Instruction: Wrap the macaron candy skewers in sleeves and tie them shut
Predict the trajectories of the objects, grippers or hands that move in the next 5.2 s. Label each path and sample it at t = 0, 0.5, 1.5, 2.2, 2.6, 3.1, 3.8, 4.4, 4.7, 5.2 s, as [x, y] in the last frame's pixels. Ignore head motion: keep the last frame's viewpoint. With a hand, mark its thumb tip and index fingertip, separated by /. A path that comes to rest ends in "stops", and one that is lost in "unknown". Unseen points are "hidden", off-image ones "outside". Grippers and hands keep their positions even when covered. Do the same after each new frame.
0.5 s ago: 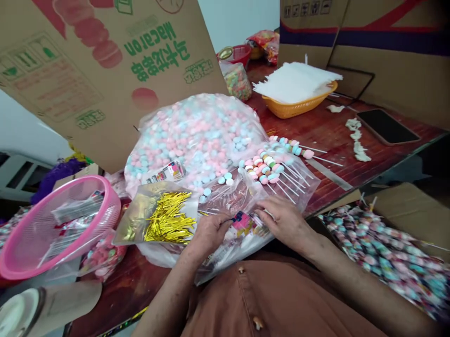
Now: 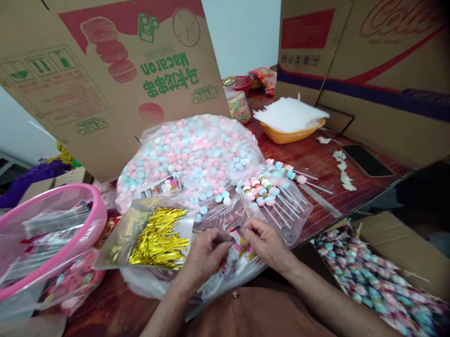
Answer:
pastel macaron candy skewer: hidden hidden [256, 239] [238, 233] [210, 244] [207, 235] [205, 248] [203, 246] [205, 240] [210, 239]
clear printed candy sleeve: [231, 248] [246, 243] [223, 246] [219, 232] [198, 238] [194, 226] [188, 239] [187, 235] [190, 232] [193, 233]
left hand: [232, 242]/[230, 243] [247, 239]/[240, 245] [214, 248]/[221, 240] [239, 247]/[221, 204] [190, 208]/[194, 207] [179, 211]/[187, 211] [174, 213]/[187, 204] [170, 206]/[176, 204] [172, 207]/[188, 212] [169, 212]/[192, 218]
right hand: [241, 231]/[242, 240] [249, 229]/[256, 244] [296, 233]/[275, 234] [265, 243]/[259, 248] [240, 265]/[240, 276] [235, 259]/[245, 275] [236, 271]/[248, 290] [233, 269]/[245, 286] [245, 260]/[238, 263] [253, 258]/[241, 251]

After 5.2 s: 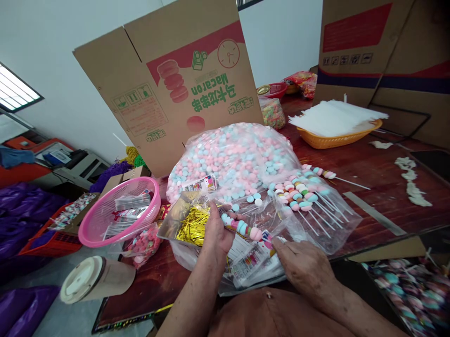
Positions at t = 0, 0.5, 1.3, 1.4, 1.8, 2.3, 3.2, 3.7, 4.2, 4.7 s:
pastel macaron candy skewer: [243, 227] [241, 233] [240, 228] [238, 229] [239, 228] [240, 228] [241, 228] [243, 226] [242, 217] [245, 208]
clear printed candy sleeve: [229, 220] [233, 224] [229, 221] [227, 221] [229, 220] [229, 220] [234, 218] [234, 221] [238, 214] [242, 205]
left hand: [210, 200]/[228, 207] [230, 202]/[240, 213] [212, 193]/[220, 197] [212, 194]/[221, 199] [210, 197]/[226, 208] [211, 194]/[224, 192] [222, 199]/[238, 206] [224, 198]/[234, 204] [247, 209]/[256, 223] [251, 215]/[263, 221]
right hand: [284, 251]/[271, 243] [258, 260]/[268, 280] [267, 255]/[271, 270] [266, 257]/[269, 271] [268, 254]/[266, 272] [268, 253]/[269, 272] [263, 255]/[267, 271] [268, 248]/[273, 264] [260, 242]/[262, 257] [265, 240]/[270, 255]

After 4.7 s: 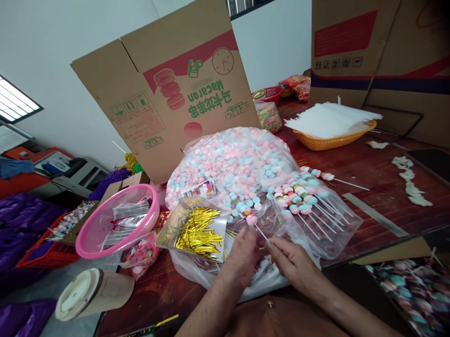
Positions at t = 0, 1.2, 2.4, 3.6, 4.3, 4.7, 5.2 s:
pastel macaron candy skewer: [244, 213] [238, 224] [250, 223] [250, 280] [247, 281] [203, 291] [201, 292]
clear printed candy sleeve: [240, 210] [235, 222] [247, 221] [250, 280] [247, 281] [203, 288] [201, 290]
left hand: [250, 220]/[263, 226] [246, 218]/[261, 233] [272, 257]/[271, 243] [264, 252]/[265, 262] [245, 285]/[246, 283] [204, 256]/[207, 259] [200, 259]/[202, 259]
right hand: [265, 246]/[271, 261] [275, 252]/[271, 258] [267, 242]/[268, 255] [255, 231]/[264, 245] [247, 284]/[260, 297] [238, 238]/[239, 245] [229, 269]/[226, 269]

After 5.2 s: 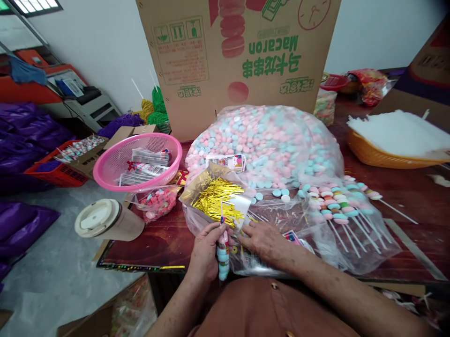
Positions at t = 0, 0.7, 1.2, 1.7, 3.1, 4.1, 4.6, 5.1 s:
pastel macaron candy skewer: [223, 256] [218, 256] [216, 254] [216, 246] [267, 248] [271, 197] [353, 228] hidden
clear printed candy sleeve: [223, 255] [218, 254] [216, 252] [217, 245] [267, 246] [271, 197] [353, 228] hidden
gold twist tie: hidden hidden hidden [232, 203] [276, 223] [278, 221] [371, 255] hidden
left hand: [228, 226]/[226, 227] [221, 227]/[218, 226] [218, 225]/[215, 226] [220, 215]/[220, 216] [281, 229]/[276, 240] [268, 225]/[264, 228] [321, 259]/[311, 250] [286, 245]/[280, 238]
right hand: [245, 244]/[240, 243] [240, 253]/[240, 253] [233, 219]/[232, 222] [237, 205]/[239, 214] [277, 230]/[265, 212] [287, 222]/[293, 233] [363, 251]/[359, 241] outside/[449, 285]

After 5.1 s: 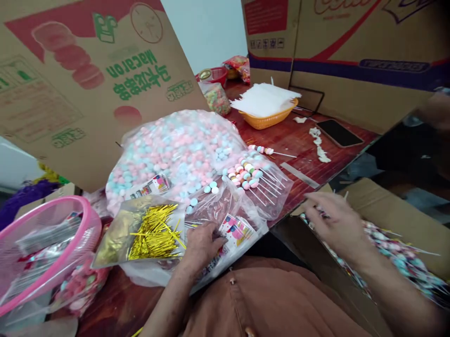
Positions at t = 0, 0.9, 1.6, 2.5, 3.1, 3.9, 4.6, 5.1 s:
clear printed candy sleeve: [232, 231] [232, 231] [221, 222] [229, 223] [229, 223] [219, 221] [230, 225] [234, 228]
pastel macaron candy skewer: hidden hidden hidden hidden hidden [251, 170] [239, 220] [233, 227]
left hand: [224, 238]/[221, 234] [207, 231]/[210, 234] [204, 224]/[206, 230] [223, 224]/[220, 231] [223, 227]/[221, 233] [198, 228]/[205, 220] [206, 227]/[212, 224] [237, 243]/[231, 230]
right hand: [309, 207]/[306, 201] [228, 214]/[228, 202] [217, 223]/[214, 212] [228, 215]/[236, 220] [229, 209]/[237, 218] [268, 177]/[266, 184] [274, 208]/[266, 215] [252, 224]/[251, 231]

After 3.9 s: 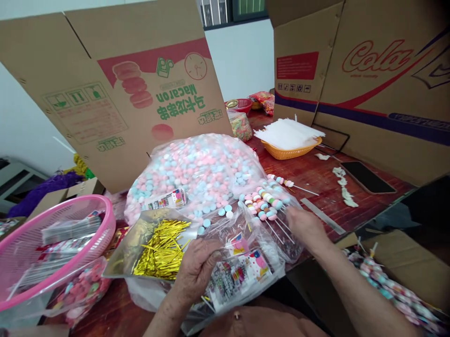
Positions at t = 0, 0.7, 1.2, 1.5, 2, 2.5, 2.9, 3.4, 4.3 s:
clear printed candy sleeve: [231, 247] [241, 255] [244, 259] [237, 237] [218, 249] [216, 243] [221, 237] [227, 252] [216, 307]
pastel macaron candy skewer: [271, 199] [259, 255] [251, 261] [245, 242] [217, 259] [212, 252] [215, 243] [219, 262] [194, 325]
left hand: [215, 255]/[223, 247] [224, 256]/[229, 252] [255, 282]/[249, 264] [202, 233]/[177, 221] [183, 225]/[198, 238] [209, 231]/[219, 250] [210, 266]/[209, 250] [220, 264]/[224, 265] [213, 297]/[208, 304]
right hand: [289, 211]/[287, 218] [300, 250]/[288, 256] [272, 262]/[270, 270] [264, 253]/[270, 267] [241, 276]/[241, 287] [231, 272]/[229, 283] [240, 260]/[247, 274] [238, 248]/[236, 252] [222, 286]/[207, 287]

